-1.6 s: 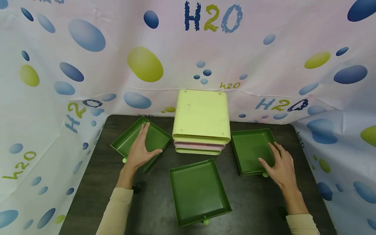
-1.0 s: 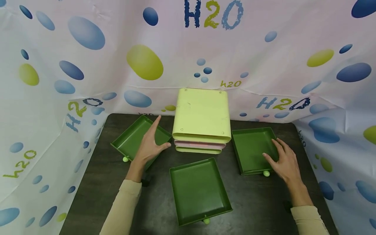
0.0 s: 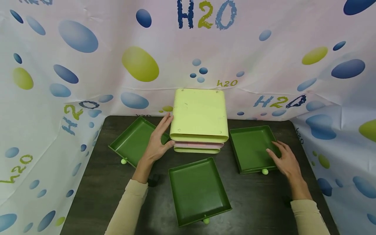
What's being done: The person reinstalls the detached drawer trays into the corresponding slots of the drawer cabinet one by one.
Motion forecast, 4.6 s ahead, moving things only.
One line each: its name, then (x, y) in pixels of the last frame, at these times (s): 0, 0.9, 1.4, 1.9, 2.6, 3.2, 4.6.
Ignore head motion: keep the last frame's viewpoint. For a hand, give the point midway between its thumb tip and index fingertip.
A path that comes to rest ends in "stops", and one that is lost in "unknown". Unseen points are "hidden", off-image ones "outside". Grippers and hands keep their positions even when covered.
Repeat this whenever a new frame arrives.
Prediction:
green drawer tray with knob: (254, 149) (254, 149) (254, 150) (257, 149) (260, 150) (262, 152) (263, 162)
right hand: (272, 146) (273, 147) (273, 149) (276, 152) (279, 156) (281, 158) (286, 171)

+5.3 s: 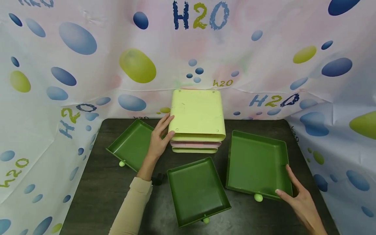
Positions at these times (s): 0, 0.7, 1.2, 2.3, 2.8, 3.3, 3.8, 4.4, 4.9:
green drawer tray with knob: (258, 164) (255, 170) (255, 172) (244, 174) (226, 173) (220, 173) (212, 172) (205, 170) (202, 169)
right hand: (283, 175) (280, 180) (283, 183) (270, 186) (253, 185) (246, 184) (238, 182) (231, 180) (228, 179)

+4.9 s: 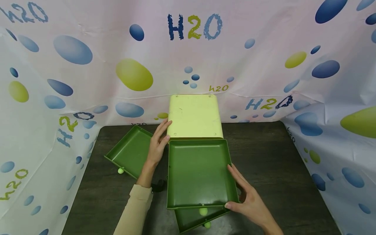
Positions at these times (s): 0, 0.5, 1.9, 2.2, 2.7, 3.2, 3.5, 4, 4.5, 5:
green drawer tray with knob: (200, 174) (198, 172) (195, 166) (195, 164) (194, 160) (194, 158) (195, 155) (195, 154) (193, 150) (194, 149)
right hand: (226, 183) (223, 181) (218, 177) (219, 174) (217, 170) (217, 166) (219, 163) (220, 166) (218, 160) (218, 153)

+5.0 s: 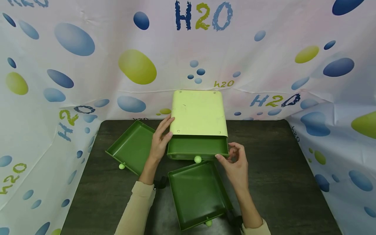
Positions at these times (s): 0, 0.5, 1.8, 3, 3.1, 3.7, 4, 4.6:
right hand: (223, 150) (222, 144) (223, 137) (222, 135) (222, 135) (223, 134) (226, 133) (229, 144)

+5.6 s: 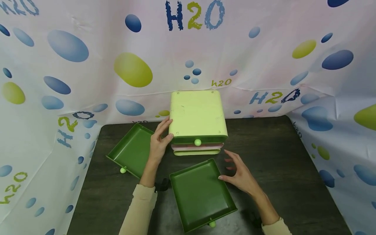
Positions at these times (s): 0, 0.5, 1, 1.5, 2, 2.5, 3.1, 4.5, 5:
green drawer tray with knob: (201, 195) (201, 195) (201, 195) (201, 195) (200, 195) (204, 200) (204, 199) (202, 182) (202, 179)
right hand: (222, 164) (222, 171) (219, 177) (218, 181) (219, 183) (220, 185) (221, 189) (224, 180) (224, 177)

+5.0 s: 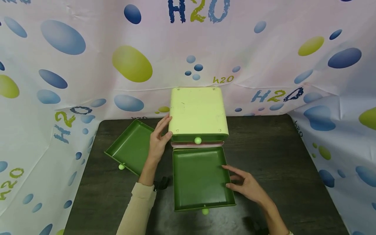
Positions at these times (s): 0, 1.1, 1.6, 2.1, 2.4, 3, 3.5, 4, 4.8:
green drawer tray with knob: (202, 178) (200, 171) (199, 168) (199, 166) (199, 165) (198, 162) stops
right hand: (224, 176) (223, 170) (223, 167) (222, 164) stops

